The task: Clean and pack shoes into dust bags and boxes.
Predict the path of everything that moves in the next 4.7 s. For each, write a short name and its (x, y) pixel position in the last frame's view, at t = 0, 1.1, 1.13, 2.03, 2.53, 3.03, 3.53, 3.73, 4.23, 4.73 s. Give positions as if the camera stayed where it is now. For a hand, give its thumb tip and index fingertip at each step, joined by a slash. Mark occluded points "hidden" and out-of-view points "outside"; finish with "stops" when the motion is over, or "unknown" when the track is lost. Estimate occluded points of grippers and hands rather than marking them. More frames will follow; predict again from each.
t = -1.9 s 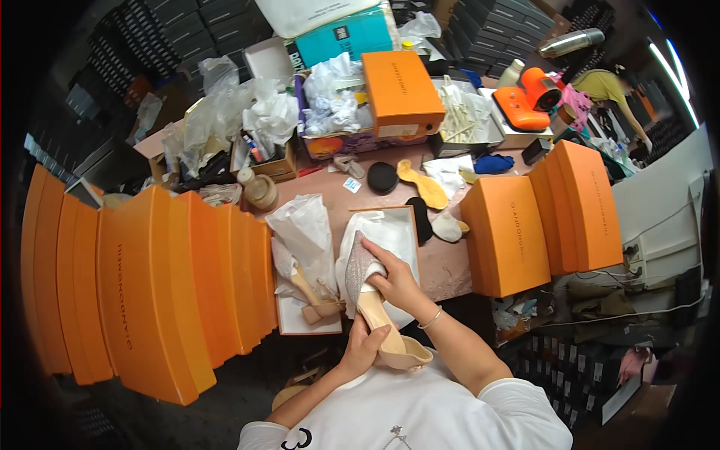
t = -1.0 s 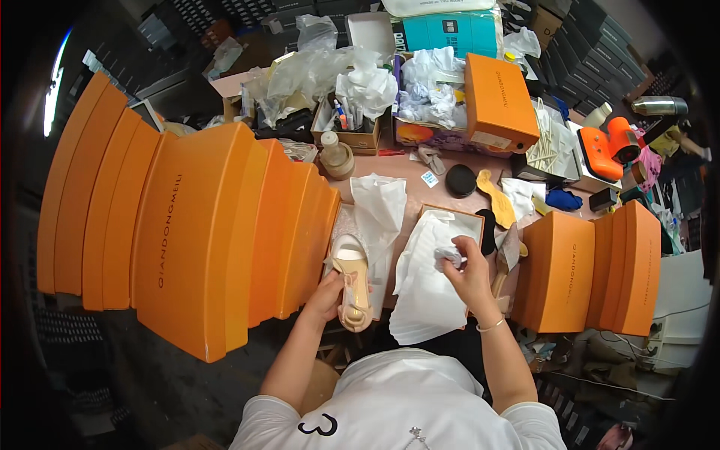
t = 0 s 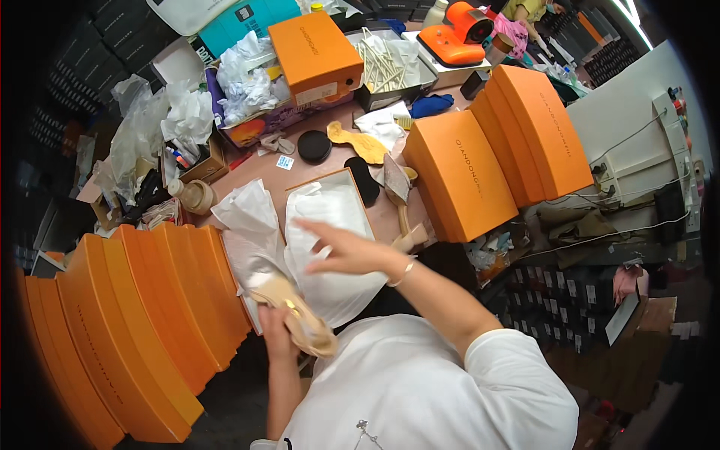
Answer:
beige glitter slingback shoe: (399, 202) (355, 293) (356, 295) (346, 287) (353, 282) (347, 281) (303, 269) (323, 261) (307, 271) (312, 182)
beige glitter slingback shoe: (292, 312) (255, 288) (255, 288) (255, 288) (262, 284) (272, 279) (237, 287) (264, 291) (266, 299) (269, 293)
white dust bag: (332, 264) (332, 264) (332, 264) (332, 264) (332, 264) (332, 264) (332, 264) (332, 264) (305, 248) (328, 253)
left hand: (281, 304)/(275, 283) (350, 305)/(345, 278) (345, 303)/(336, 276) (352, 310)/(348, 290) (271, 313)/(273, 292) (281, 295)/(283, 272) (241, 276)/(248, 260) (246, 270)/(257, 253) (246, 278)/(255, 265) (250, 271)/(260, 254)
right hand: (320, 264)/(309, 223) (356, 298)/(359, 291) (353, 295)/(357, 292) (372, 298)/(353, 247) (387, 297)/(355, 285) (384, 291)/(348, 287) (337, 285)/(323, 270) (328, 282)/(321, 260) (322, 281)/(302, 253) (318, 213)/(323, 183)

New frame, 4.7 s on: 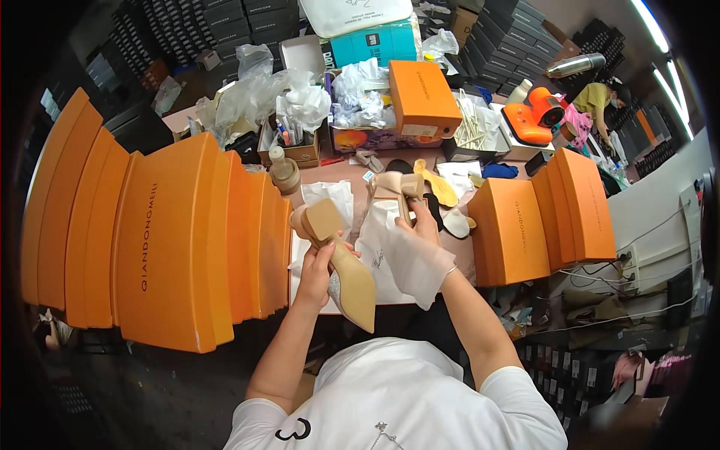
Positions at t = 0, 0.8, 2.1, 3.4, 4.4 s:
beige glitter slingback shoe: (343, 264) (391, 265) (366, 285) (336, 285) (363, 282)
white and yellow cleaning cloth: (457, 223) (457, 223) (392, 236) (357, 139) (363, 236)
clear plastic bottle: (282, 169) (282, 169) (282, 169) (315, 149) (284, 164)
white dust bag: (399, 253) (384, 217) stops
left hand: (330, 242)/(341, 234) (352, 276)/(350, 254) (352, 250)/(374, 247) (322, 262)/(345, 251) (343, 248)/(356, 237)
right hand: (396, 223)/(406, 202) (434, 286)/(403, 260) (392, 244)/(382, 231) (350, 139)/(352, 133) (372, 241)/(362, 230)

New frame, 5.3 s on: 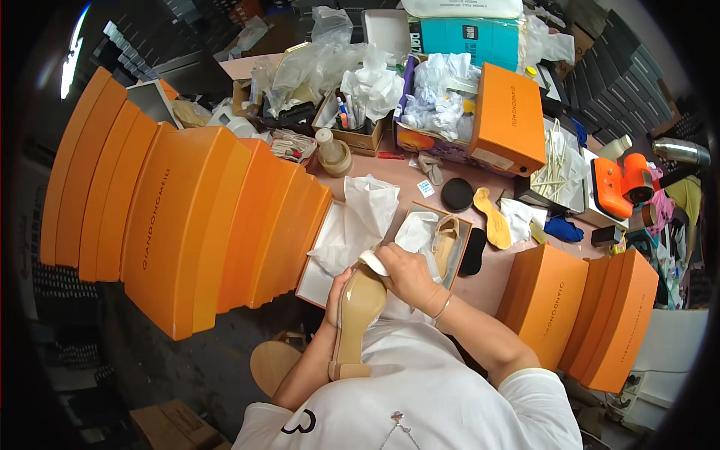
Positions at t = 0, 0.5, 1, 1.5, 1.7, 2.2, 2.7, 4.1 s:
beige glitter slingback shoe: (357, 318) (357, 318) (355, 320) (354, 314) (355, 310) (356, 307) (356, 302) (451, 263)
white and yellow cleaning cloth: (374, 262) (374, 256) (355, 255) (371, 288) (367, 328) (345, 324) (344, 319) (449, 319)
left hand: (341, 271)/(371, 265) (344, 272)/(374, 264) (334, 270)/(364, 261) (340, 268)/(371, 262) (344, 266)/(376, 263) (344, 269)/(371, 257) (338, 266)/(373, 263) (432, 236)/(467, 248)
right hand: (374, 323)/(371, 317) (380, 285)/(380, 279) (364, 272)/(366, 264) (379, 328)/(377, 325) (380, 316)/(381, 311) (362, 322)/(363, 317) (367, 301)/(361, 288) (454, 312)/(433, 298)

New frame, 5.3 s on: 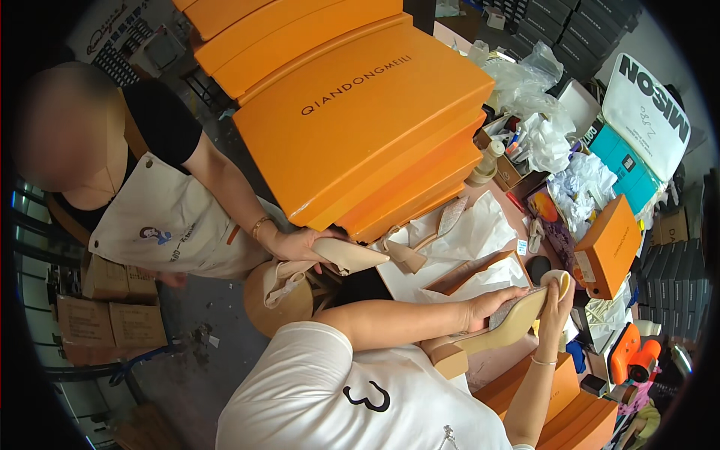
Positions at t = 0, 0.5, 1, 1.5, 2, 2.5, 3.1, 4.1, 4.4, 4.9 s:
beige glitter slingback shoe: (498, 330) (462, 328) (464, 328) (458, 327) (451, 331) (451, 325) (438, 323) (451, 318) (460, 324) (446, 326)
white and yellow cleaning cloth: (556, 282) (478, 328) (503, 313) (498, 296) (497, 280) (492, 301) (468, 294) (485, 305) (505, 294) (485, 280)
left hand: (527, 285)/(535, 302) (493, 284)/(504, 294) (491, 281)/(503, 285) (486, 280)/(499, 282) (471, 283)/(483, 292) (469, 284)/(479, 300) (452, 271)/(465, 280) (466, 275)/(480, 290) (478, 281)/(488, 295) (468, 274)/(480, 289)
right hand: (557, 279)/(554, 278) (476, 332)/(482, 317) (497, 310)/(503, 306) (492, 296)/(497, 294) (487, 292)/(497, 286) (485, 316)/(494, 310) (463, 306)/(473, 299) (479, 317)/(487, 306) (496, 301)/(505, 287) (483, 288)/(492, 279)

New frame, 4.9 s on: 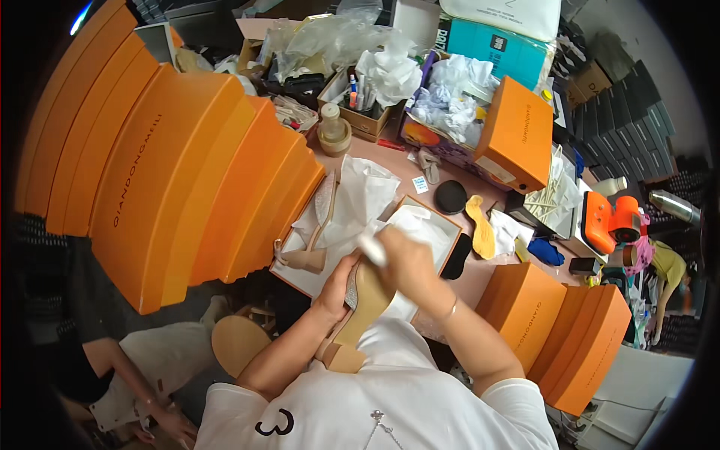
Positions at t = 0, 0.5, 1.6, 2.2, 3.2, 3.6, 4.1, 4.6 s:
beige glitter slingback shoe: (362, 309) (355, 294) (369, 285) (367, 293) (345, 285) stops
white and yellow cleaning cloth: (372, 249) (359, 330) (462, 237) (408, 249) (372, 297) (368, 308) (405, 309) (403, 295)
left hand: (355, 251)/(379, 257) (343, 245)/(376, 255) (356, 235)/(391, 243) (356, 242)/(390, 252) (322, 243)/(365, 243) (320, 246)/(358, 244) stops
right hand: (376, 257)/(379, 244) (376, 301)/(379, 295) (447, 242)/(453, 236) (405, 268)/(409, 257) (382, 299)/(379, 280) (378, 306)/(374, 289) (394, 313)/(394, 301) (395, 295)/(395, 293)

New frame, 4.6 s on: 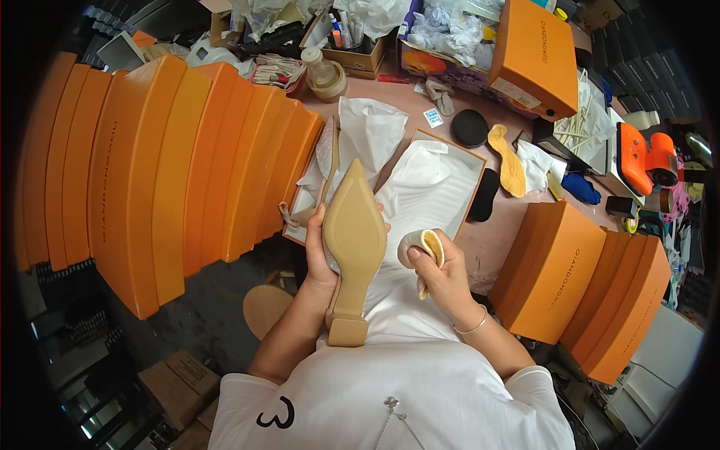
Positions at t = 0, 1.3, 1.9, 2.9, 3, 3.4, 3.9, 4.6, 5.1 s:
beige glitter slingback shoe: (354, 247) (360, 246) (360, 247) (366, 250) (371, 260) (358, 233) (355, 230) (380, 212) (377, 230)
white and yellow cleaning cloth: (421, 250) (415, 231) (427, 238) (350, 252) (369, 207) (393, 269) (507, 149) (510, 130) (510, 130)
left hand: (314, 206)/(363, 193) (315, 206)/(368, 196) (317, 205)/(369, 194) (339, 208)/(370, 201) (348, 204)/(382, 203) (323, 188)/(362, 181) (308, 191)/(363, 168) (342, 179)/(339, 146) (387, 230)/(380, 206)
right hand: (411, 250)/(411, 248) (394, 252)/(395, 232) (410, 255)/(409, 228) (376, 230)/(375, 219) (388, 214)/(386, 204) (397, 272)/(388, 260) (498, 171)/(513, 149) (377, 257)/(368, 255) (380, 273)/(382, 271)

